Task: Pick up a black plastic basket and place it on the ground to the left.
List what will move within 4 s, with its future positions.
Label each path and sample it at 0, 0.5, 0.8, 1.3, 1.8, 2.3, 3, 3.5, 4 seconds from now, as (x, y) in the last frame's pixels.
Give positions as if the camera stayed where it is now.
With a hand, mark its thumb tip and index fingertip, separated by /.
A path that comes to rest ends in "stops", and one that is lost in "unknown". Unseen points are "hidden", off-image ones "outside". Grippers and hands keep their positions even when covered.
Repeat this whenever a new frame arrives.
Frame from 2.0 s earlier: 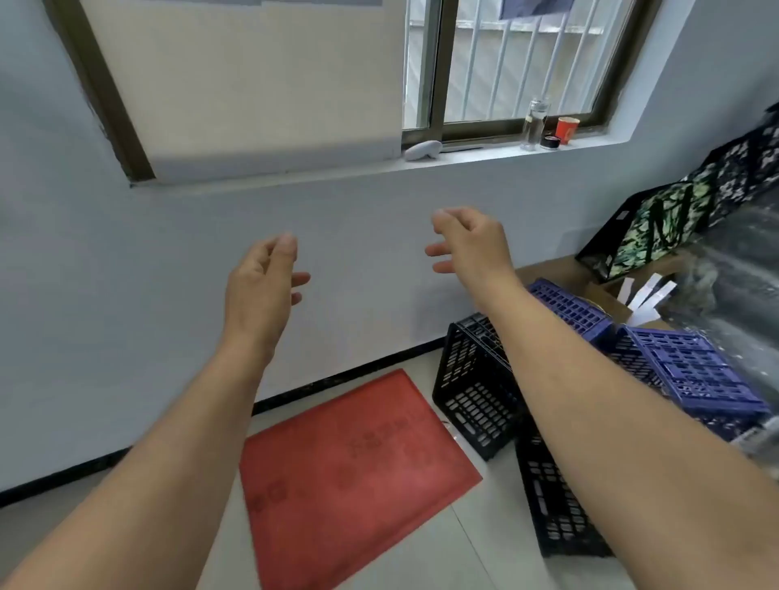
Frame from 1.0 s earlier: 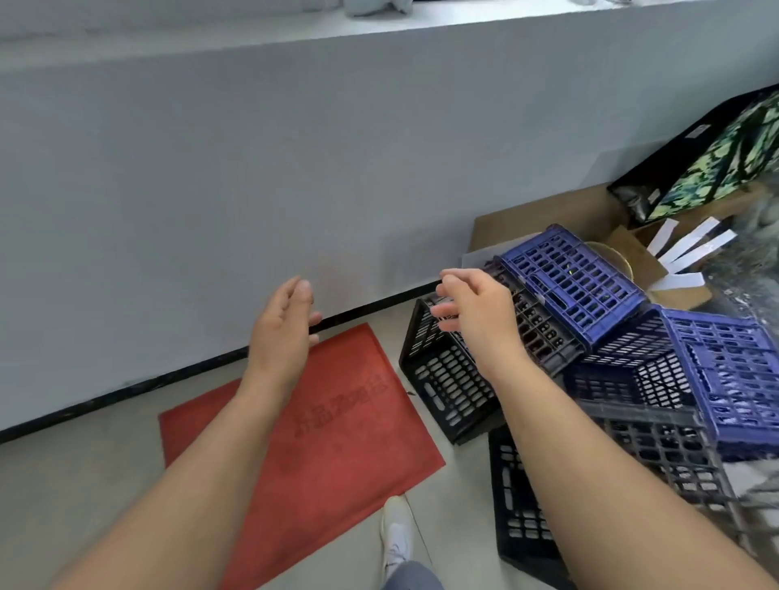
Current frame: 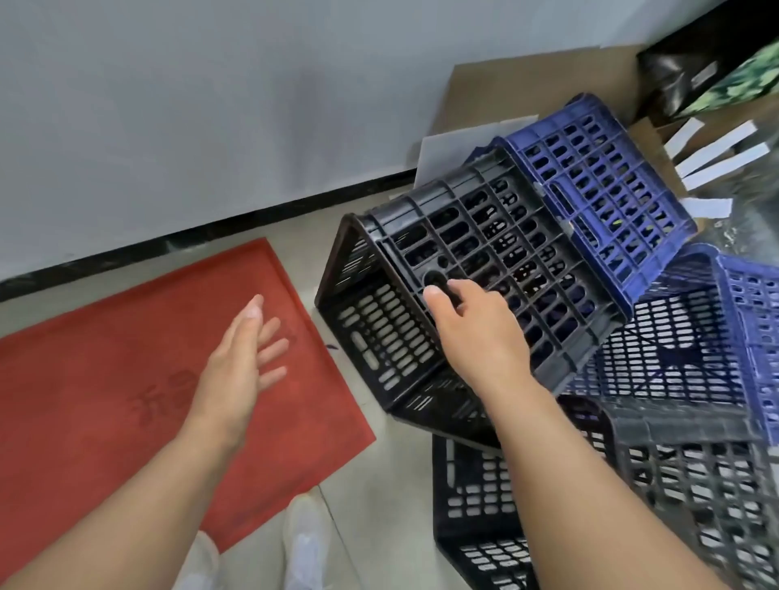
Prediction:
black plastic basket: (469, 292) (473, 291) (427, 309) (357, 311) (231, 367) (108, 427) outside outside outside
left hand: (249, 306)/(257, 288) (219, 342)/(227, 331) (190, 353)/(188, 347) (24, 397)/(93, 404) outside outside unknown
right hand: (431, 280)/(446, 275) (423, 293)/(450, 292) (444, 230)/(461, 250) (386, 173)/(405, 230) (323, 282)/(327, 296) (111, 319)/(115, 331) outside outside outside

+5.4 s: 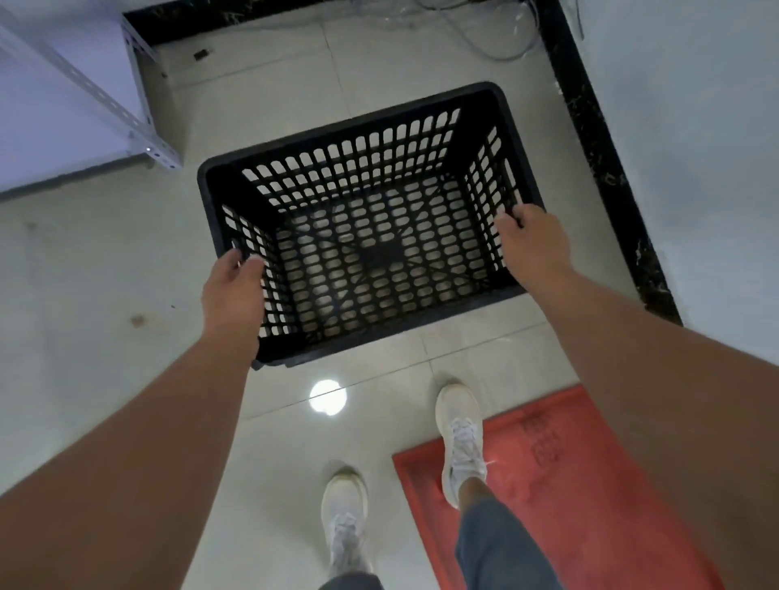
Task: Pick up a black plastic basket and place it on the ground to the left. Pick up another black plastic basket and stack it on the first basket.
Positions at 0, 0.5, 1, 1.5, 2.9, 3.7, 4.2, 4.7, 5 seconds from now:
black plastic basket: (375, 231) outside stops
left hand: (255, 257)/(242, 249) (341, 338)/(336, 316) (513, 517)/(499, 466) outside outside outside outside outside outside
right hand: (503, 212)/(509, 214) (585, 358)/(589, 348) outside outside outside outside outside unknown

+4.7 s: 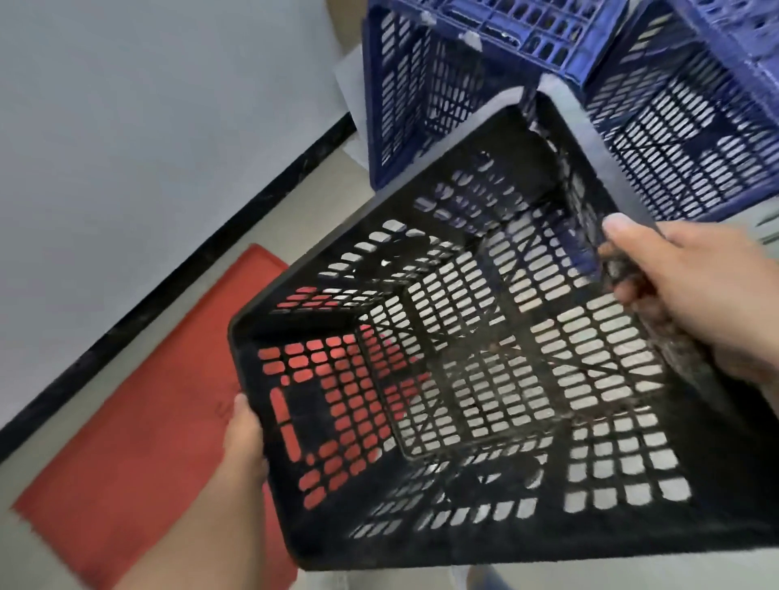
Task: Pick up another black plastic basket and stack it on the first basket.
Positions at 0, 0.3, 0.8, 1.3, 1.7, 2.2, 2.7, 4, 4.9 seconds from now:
black plastic basket with cracked corner: (499, 359) (407, 359) (253, 407) (226, 424) (215, 428) (206, 429) (199, 430) outside outside
left hand: (248, 387)/(272, 404) (160, 429)/(181, 432) outside/(5, 535) outside outside/(3, 566) outside/(11, 569) outside/(16, 569) unknown
right hand: (614, 212)/(592, 250) (451, 228)/(468, 279) (282, 288)/(290, 314) (262, 304)/(264, 314) (271, 310)/(268, 327) (274, 309)/(270, 326) (270, 312)/(272, 325) outside unknown

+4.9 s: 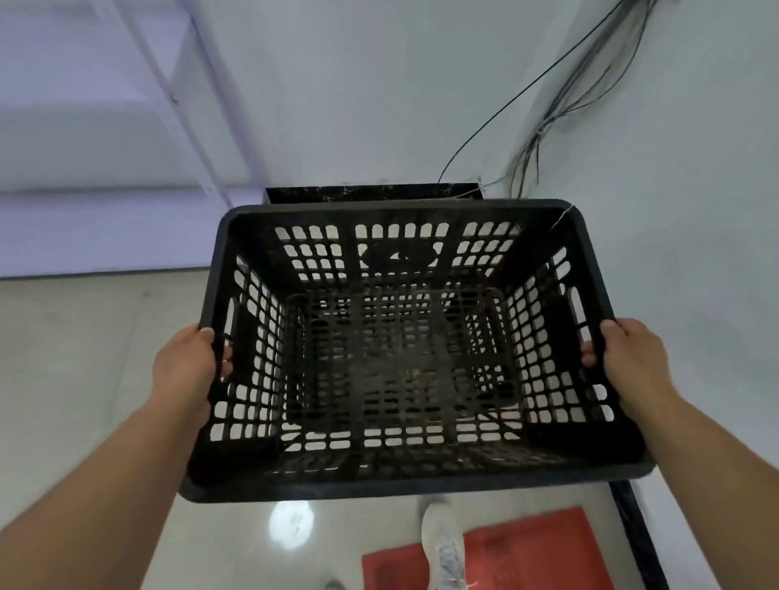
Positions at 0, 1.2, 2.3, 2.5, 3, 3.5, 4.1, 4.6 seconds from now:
black plastic basket with cracked corner: (405, 353) (399, 310) (391, 320) (393, 316) (392, 303) (394, 280) stops
left hand: (208, 331)/(229, 332) (249, 280)/(261, 276) (241, 275)/(253, 275) (242, 273)/(254, 276) (266, 273)/(248, 276) (344, 332)/(341, 316) outside unknown
right hand: (609, 322)/(590, 326) (567, 259)/(556, 262) (564, 257)/(555, 260) (562, 257)/(552, 263) (555, 270)/(567, 260) (596, 343)/(578, 339) outside unknown

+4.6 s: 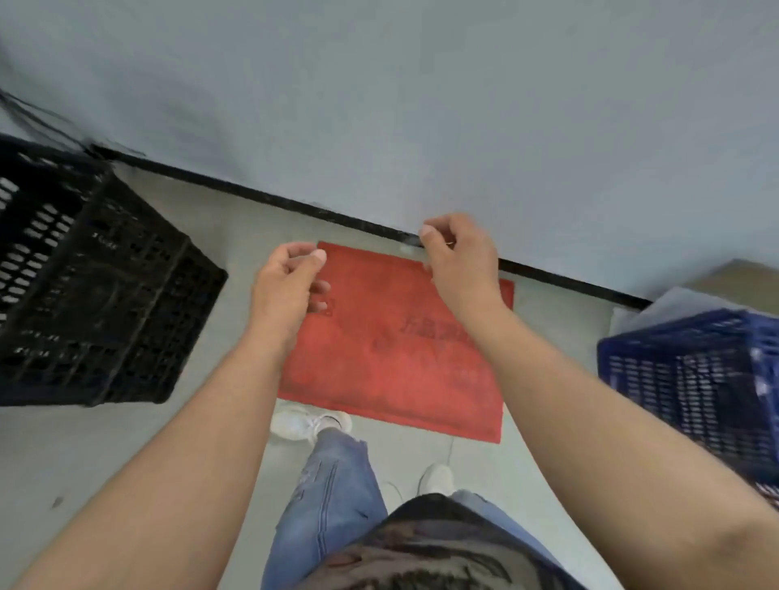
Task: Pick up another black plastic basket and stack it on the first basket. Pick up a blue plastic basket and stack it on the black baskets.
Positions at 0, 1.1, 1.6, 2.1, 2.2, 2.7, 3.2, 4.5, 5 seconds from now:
blue plastic basket: hidden (768, 403) (768, 403) (768, 403) (777, 402) (771, 408) (765, 403) (522, 341) (437, 325)
left hand: (319, 253)/(319, 248) (724, 308)/(727, 302) (750, 343)/(748, 339) (693, 351)/(693, 348) (688, 352)/(690, 350) (660, 346)/(661, 345) (640, 339)/(638, 338) (434, 291)/(436, 300) (362, 287)/(363, 292)
right hand: (424, 227)/(420, 232) outside outside (767, 367)/outside (756, 370)/outside (753, 370)/(764, 380) (767, 364)/(778, 372) (646, 336)/(632, 341) (537, 324)/(528, 326)

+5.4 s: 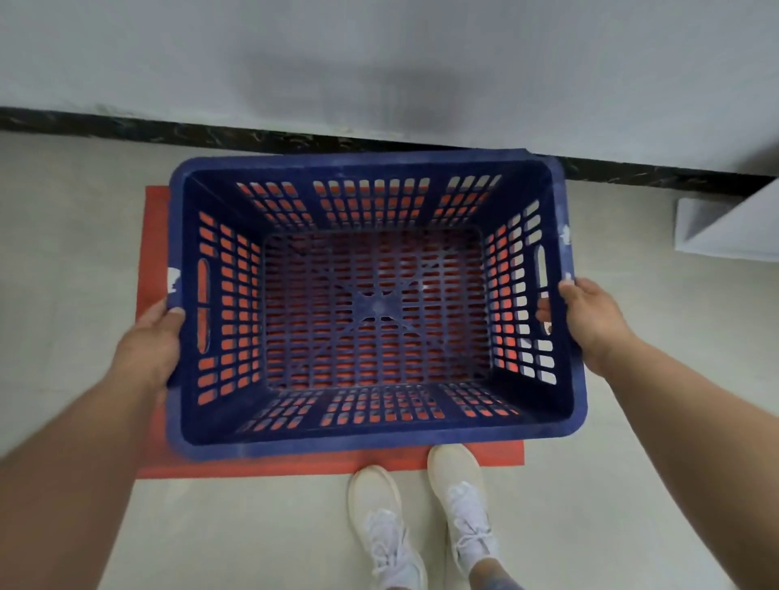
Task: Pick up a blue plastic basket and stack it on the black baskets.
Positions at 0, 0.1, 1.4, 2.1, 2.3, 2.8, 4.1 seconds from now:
blue plastic basket: (375, 304) (373, 306) (274, 318) hidden hidden hidden hidden
left hand: (176, 303)/(184, 293) (177, 304)/(190, 293) outside unknown
right hand: (565, 277)/(546, 289) (568, 279)/(547, 288) (583, 200)/(546, 223) unknown

